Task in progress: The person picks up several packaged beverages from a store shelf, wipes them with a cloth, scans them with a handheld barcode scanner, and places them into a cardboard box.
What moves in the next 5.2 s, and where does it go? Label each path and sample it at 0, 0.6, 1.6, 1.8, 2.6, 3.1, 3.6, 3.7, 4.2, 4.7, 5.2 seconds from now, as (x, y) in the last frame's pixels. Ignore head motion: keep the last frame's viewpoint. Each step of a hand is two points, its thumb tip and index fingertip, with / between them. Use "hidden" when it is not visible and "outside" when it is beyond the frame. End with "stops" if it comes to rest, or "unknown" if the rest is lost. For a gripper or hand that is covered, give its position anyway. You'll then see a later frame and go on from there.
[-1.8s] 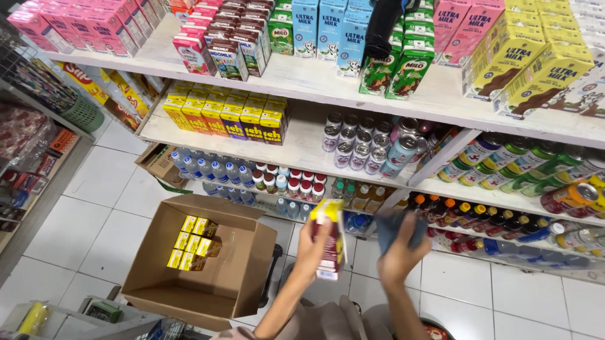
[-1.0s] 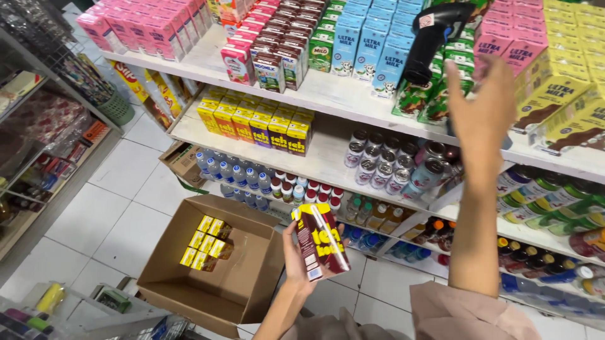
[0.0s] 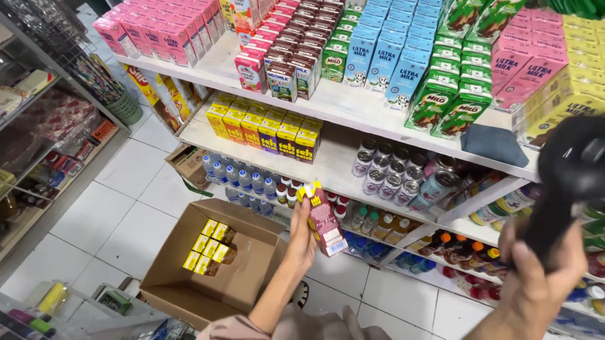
maroon and yellow tea carton: (322, 219) (350, 197) (370, 194) (370, 194) (341, 260) (315, 262) (314, 204) (312, 195) (296, 164) (297, 153) (296, 154)
black barcode scanner: (565, 184) (467, 315) (418, 309) (420, 312) (523, 117) (459, 57) (475, 53) stops
left hand: (305, 201)/(312, 193) (332, 177)/(331, 160) (352, 171)/(354, 156) (352, 171)/(353, 157) (317, 233)/(341, 236) (299, 241)/(305, 229) (314, 207)/(306, 187) (312, 201)/(306, 181) (295, 167)/(294, 154) stops
right hand: (521, 241)/(536, 224) outside/(449, 303) (407, 334)/(413, 319) (410, 334)/(416, 318) (508, 156)/(530, 125) (455, 77)/(479, 44) (321, 221)/(328, 193) (311, 213)/(318, 192) (304, 169)/(307, 157) stops

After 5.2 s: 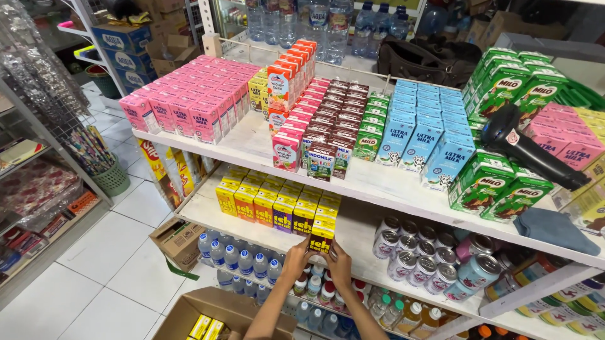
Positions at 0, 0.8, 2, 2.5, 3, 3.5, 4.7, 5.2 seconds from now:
maroon and yellow tea carton: (321, 237) (301, 245) stops
maroon and yellow tea carton: (216, 331) (216, 331) (231, 331) (241, 331) outside outside (276, 244) (281, 232)
left hand: (316, 251)/(313, 231) (254, 286)/(246, 273) outside outside outside outside (287, 254)/(268, 239) (289, 239)/(271, 227)
right hand: (321, 251)/(331, 234) (326, 277)/(330, 258) (227, 333)/(220, 328) (247, 338)/(244, 335) outside outside (299, 272)/(308, 251) (301, 260)/(313, 238)

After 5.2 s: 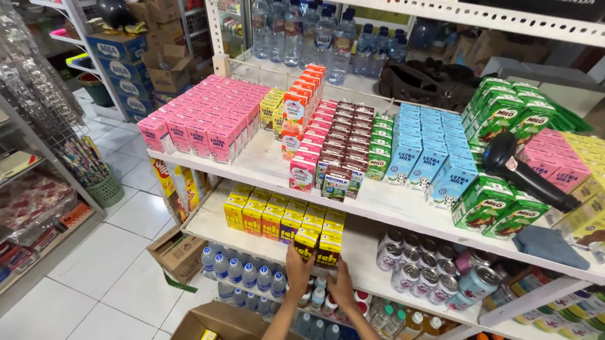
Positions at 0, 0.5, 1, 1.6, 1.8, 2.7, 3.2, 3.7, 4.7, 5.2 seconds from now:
maroon and yellow tea carton: (304, 246) (308, 245) (308, 246) (332, 255) stops
maroon and yellow tea carton: (210, 335) (210, 335) (210, 335) (210, 335) (210, 335) (210, 335) (210, 335) outside outside outside
large open cardboard box: (232, 325) (232, 325) (232, 325) (232, 325) (232, 325) outside outside outside stops
left hand: (315, 252)/(296, 241) (306, 259)/(298, 244) (306, 260)/(297, 244) (303, 266)/(293, 249) (303, 286)/(286, 270) outside outside outside outside outside
right hand: (327, 273)/(339, 251) (326, 264)/(335, 254) (323, 265)/(341, 250) (317, 271)/(334, 258) (325, 283)/(345, 267) outside outside outside/(238, 337) outside/(262, 336) outside

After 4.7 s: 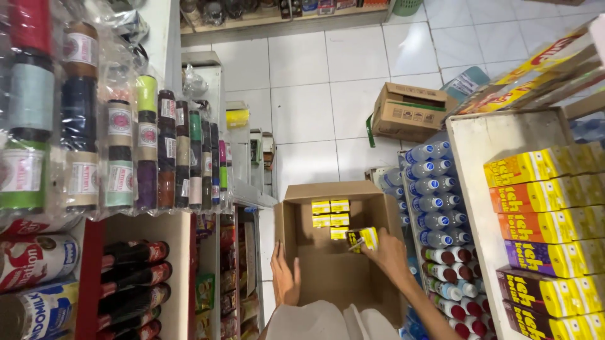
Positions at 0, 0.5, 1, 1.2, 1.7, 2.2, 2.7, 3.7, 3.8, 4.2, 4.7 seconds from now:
maroon and yellow tea carton: (362, 240) (367, 304) outside outside outside outside outside outside outside (555, 326) (556, 325)
left hand: (299, 260)/(284, 243) (351, 292)/(348, 264) (406, 293)/(406, 272) (452, 326)/(451, 299) (497, 334)/(529, 310) (500, 251)/(551, 272) (496, 259)/(549, 273) (493, 264)/(543, 271) (491, 266)/(542, 269) (485, 265)/(536, 263) (485, 265)/(533, 262)
right hand: (363, 246)/(379, 238) (371, 269)/(366, 266) (397, 303)/(405, 282) (444, 328)/(442, 305) outside (502, 315)/(527, 320) (493, 304)/(522, 311) (491, 300)/(518, 302) (490, 297)/(520, 300) (484, 288)/(510, 297) (483, 289)/(511, 295)

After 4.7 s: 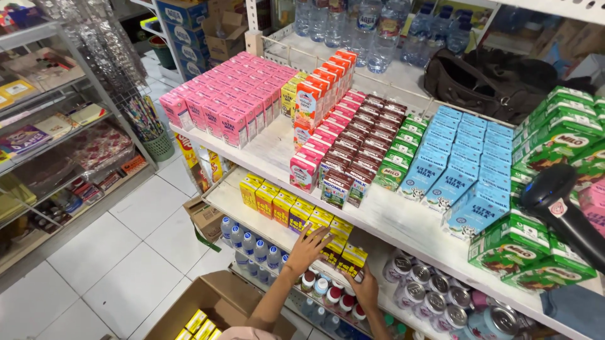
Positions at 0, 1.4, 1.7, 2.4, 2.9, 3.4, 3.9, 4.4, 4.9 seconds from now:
blue-grey cloth: (575, 309) (575, 309) (575, 309) (575, 309) (575, 309) (575, 309) (575, 309) (575, 309) outside
maroon and yellow tea carton: (352, 261) (363, 286) stops
left hand: (325, 258)/(334, 234) (289, 319)/(280, 297) outside outside outside outside outside (348, 322)/outside (394, 326)/outside
right hand: (343, 271)/(358, 257) (345, 338)/(359, 322) unknown

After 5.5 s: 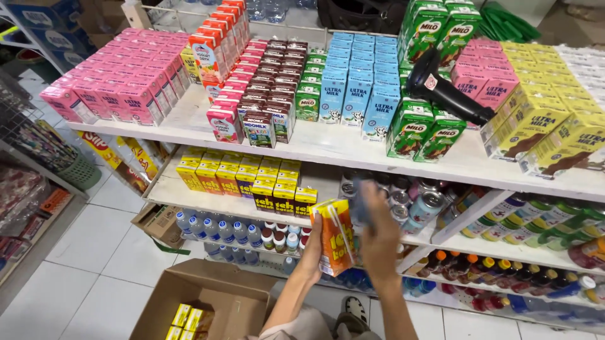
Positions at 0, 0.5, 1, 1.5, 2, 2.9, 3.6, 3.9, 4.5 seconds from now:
blue-grey cloth: (359, 206) (321, 272) (396, 277) (395, 279) (373, 213) (338, 204) (369, 209) (329, 197) (322, 254)
orange and yellow tea carton: (336, 236) (309, 227) (374, 246) (389, 229) (356, 245) (302, 220) (306, 215) (314, 224) (282, 223)
left hand: (315, 218)/(338, 215) (286, 218)/(306, 210) (346, 243)/(358, 239) (378, 218)/(382, 204) (339, 217)/(358, 207) (270, 200)/(305, 189) (279, 192)/(307, 182) (291, 195)/(314, 188) (256, 204)/(277, 186)
right hand: (370, 219)/(365, 184) (328, 283)/(312, 266) (385, 273)/(389, 255) (392, 271)/(413, 251) (362, 215)/(367, 183) (334, 203)/(332, 181) (387, 202)/(377, 195) (336, 191)/(336, 165) (307, 255)/(311, 229)

